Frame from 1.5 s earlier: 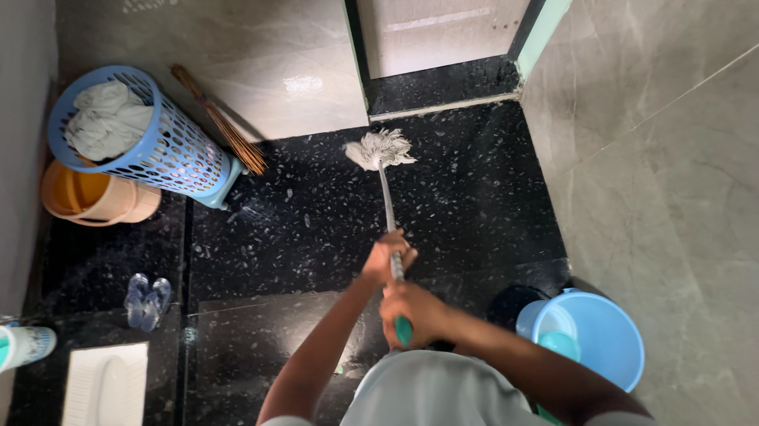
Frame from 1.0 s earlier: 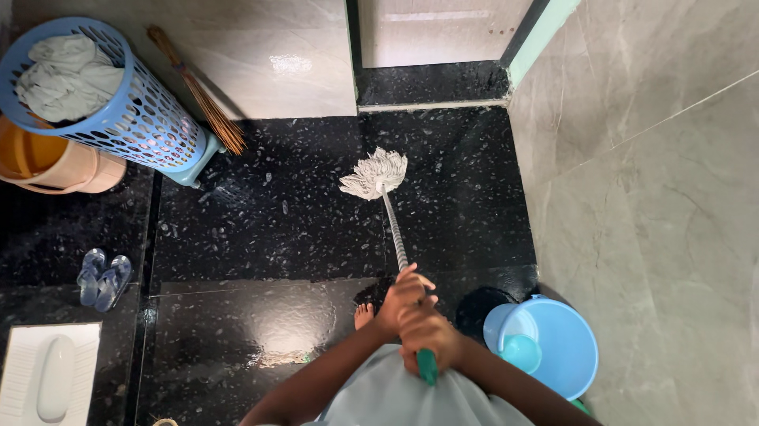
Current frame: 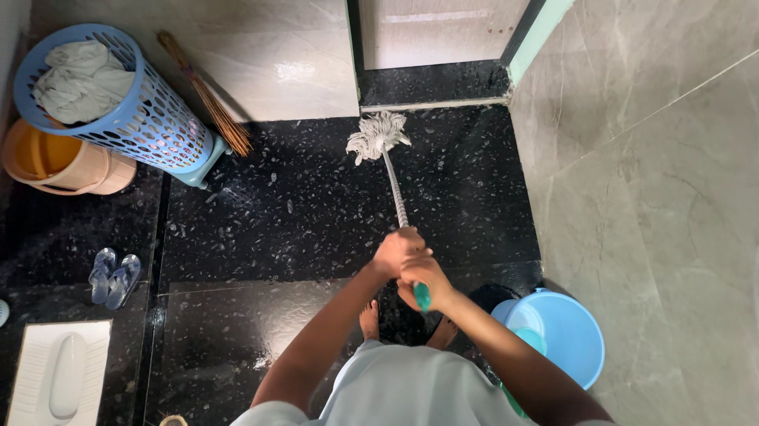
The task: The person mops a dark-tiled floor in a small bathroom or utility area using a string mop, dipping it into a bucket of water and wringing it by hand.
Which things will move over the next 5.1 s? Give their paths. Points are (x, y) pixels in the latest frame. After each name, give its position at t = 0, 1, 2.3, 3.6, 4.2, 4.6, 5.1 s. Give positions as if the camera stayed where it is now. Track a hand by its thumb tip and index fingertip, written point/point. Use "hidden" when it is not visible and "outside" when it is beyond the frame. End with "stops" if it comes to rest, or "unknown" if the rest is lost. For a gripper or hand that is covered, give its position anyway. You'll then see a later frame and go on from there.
white string mop with striped handle: (396, 194) (392, 220) (395, 234) (404, 225) (397, 210) (393, 168) (400, 212)
left hand: (428, 251)/(413, 253) (431, 285)/(424, 283) (437, 304)/(421, 307) (461, 305)/(447, 297) (431, 275)/(426, 271) (419, 212)/(410, 214) (453, 272)/(437, 262)
right hand: (402, 284)/(418, 285) (423, 344)/(420, 326) (416, 355)/(422, 355) (451, 327)/(458, 333) (412, 302)/(420, 308) (397, 224)/(405, 232) (441, 272)/(447, 288)

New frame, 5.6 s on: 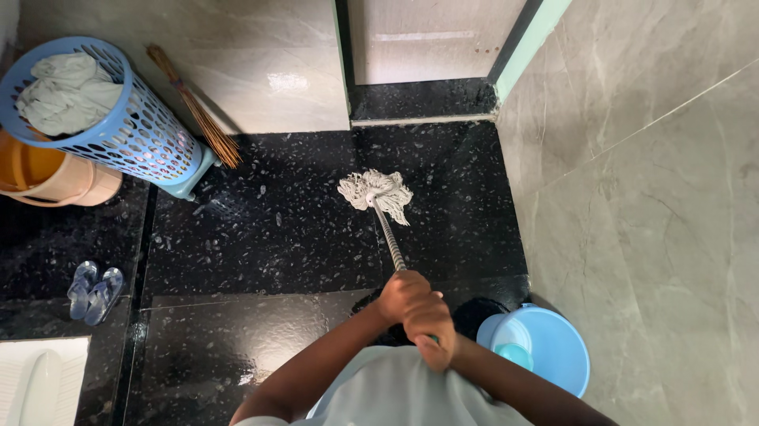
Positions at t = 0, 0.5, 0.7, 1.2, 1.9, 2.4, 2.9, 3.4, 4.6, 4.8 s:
white string mop with striped handle: (390, 239) (381, 182) (385, 189) (393, 246) (382, 205) (389, 208) (388, 249) (384, 208) (384, 238) (385, 219)
left hand: (439, 296)/(425, 302) (405, 224)/(400, 222) (413, 233)/(401, 233) (443, 309)/(428, 307) (406, 250)/(400, 245) (422, 258)/(414, 263) (434, 316)/(415, 322) (415, 258)/(409, 260) (431, 302)/(411, 311) (422, 271)/(411, 279)
right hand: (418, 338)/(426, 339) (392, 235)/(398, 243) (397, 239)/(399, 249) (424, 326)/(431, 339) (391, 269)/(395, 272) (406, 272)/(408, 288) (411, 363)/(417, 364) (404, 284)/(406, 285) (398, 342)/(409, 351) (396, 304)/(404, 311)

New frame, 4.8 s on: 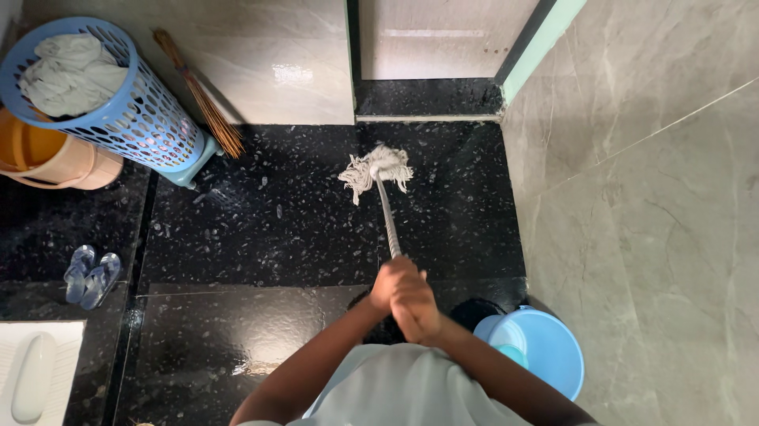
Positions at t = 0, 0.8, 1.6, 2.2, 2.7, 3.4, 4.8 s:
white string mop with striped handle: (389, 221) (402, 224) (387, 235) (384, 190) (395, 236) (386, 184) (404, 249)
left hand: (424, 275)/(412, 284) (450, 282)/(438, 287) (429, 293)/(411, 299) (412, 232)/(400, 241) (440, 305)/(424, 306) (413, 231)/(408, 235) (426, 315)/(406, 314)
right hand: (397, 308)/(405, 316) (419, 291)/(424, 307) (393, 326)/(403, 336) (386, 245)/(396, 256) (405, 318)/(416, 332) (390, 240)/(396, 246) (370, 348)/(387, 362)

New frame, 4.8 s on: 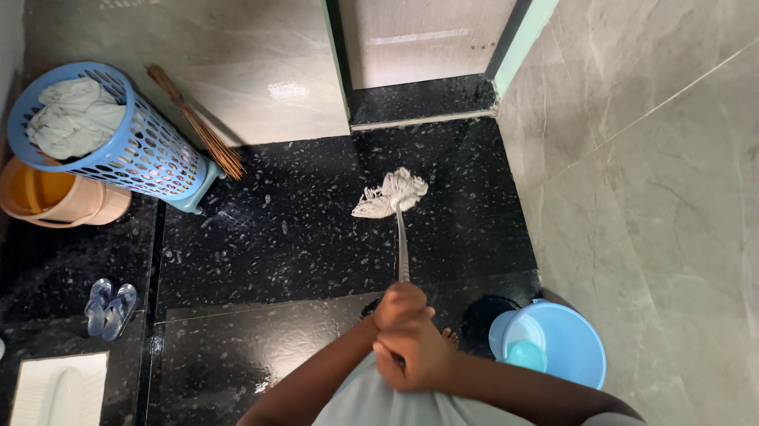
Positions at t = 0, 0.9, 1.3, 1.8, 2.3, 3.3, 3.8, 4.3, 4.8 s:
white string mop with striped handle: (403, 247) (410, 221) (418, 259) (417, 243) (425, 192) (419, 262) (431, 215) (454, 184) (448, 251)
left hand: (433, 311)/(412, 312) (439, 279)/(429, 273) (452, 333)/(429, 329) (441, 310)/(423, 310) (420, 249)/(421, 249) (434, 326)/(430, 325) (428, 276)/(421, 273) (451, 247)/(451, 243) (459, 325)/(455, 319)
right hand: (378, 350)/(396, 362) (410, 278)/(417, 296) (394, 364)/(420, 379) (398, 347)/(411, 358) (387, 271)/(400, 281) (382, 351)/(388, 363) (386, 288)/(390, 293) (417, 243)/(423, 258) (413, 321)/(413, 339)

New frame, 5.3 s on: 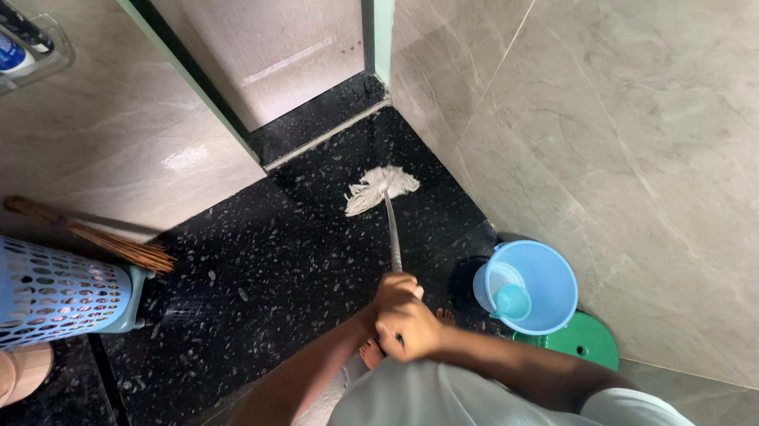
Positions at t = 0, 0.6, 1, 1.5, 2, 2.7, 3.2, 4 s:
white string mop with striped handle: (394, 237) (401, 152) (403, 220) (401, 270) (411, 229) (454, 229) (476, 253) (431, 192)
left hand: (420, 300)/(418, 296) (418, 192)/(413, 188) (444, 271)/(421, 276) (425, 346)/(414, 338) (434, 290)/(432, 280) (527, 287)/(513, 279) (579, 291)/(565, 284) (518, 214)/(511, 209)
right hand: (381, 328)/(392, 335) (389, 192)/(400, 208) (410, 285)/(423, 303) (367, 376)/(392, 383) (400, 308)/(409, 315) (533, 289)/(543, 304) (616, 302)/(620, 311) (546, 188)/(542, 199)

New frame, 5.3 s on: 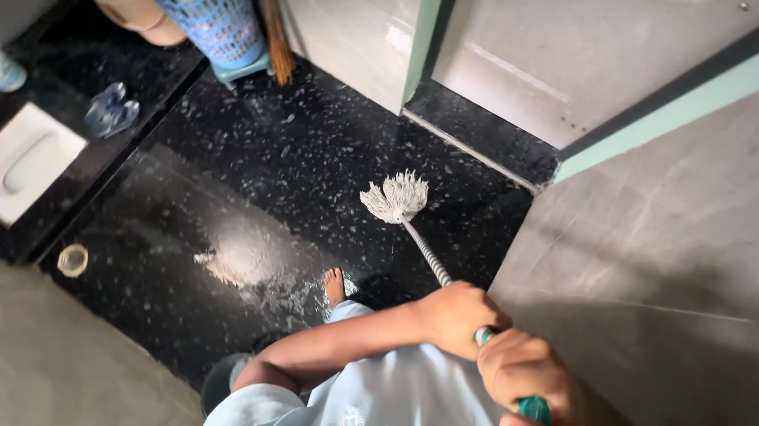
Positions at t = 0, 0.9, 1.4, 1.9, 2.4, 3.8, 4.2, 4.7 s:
white string mop with striped handle: (427, 253) (452, 268) (442, 235) (413, 175) (446, 224) (407, 173) (439, 230) (427, 215)
left hand: (494, 350)/(493, 335) (508, 328)/(488, 312) (485, 288)/(465, 287) (453, 224)/(439, 223) (518, 262)/(497, 268) (449, 214)/(440, 214) (493, 287)/(475, 285) (485, 263)/(467, 270)
right hand: (498, 421)/(519, 398) (554, 395)/(542, 375) (494, 358)/(499, 349) (448, 251)/(451, 255) (536, 300)/(543, 314) (449, 232)/(453, 241) (502, 329)/(502, 327) (496, 313)/(494, 314)

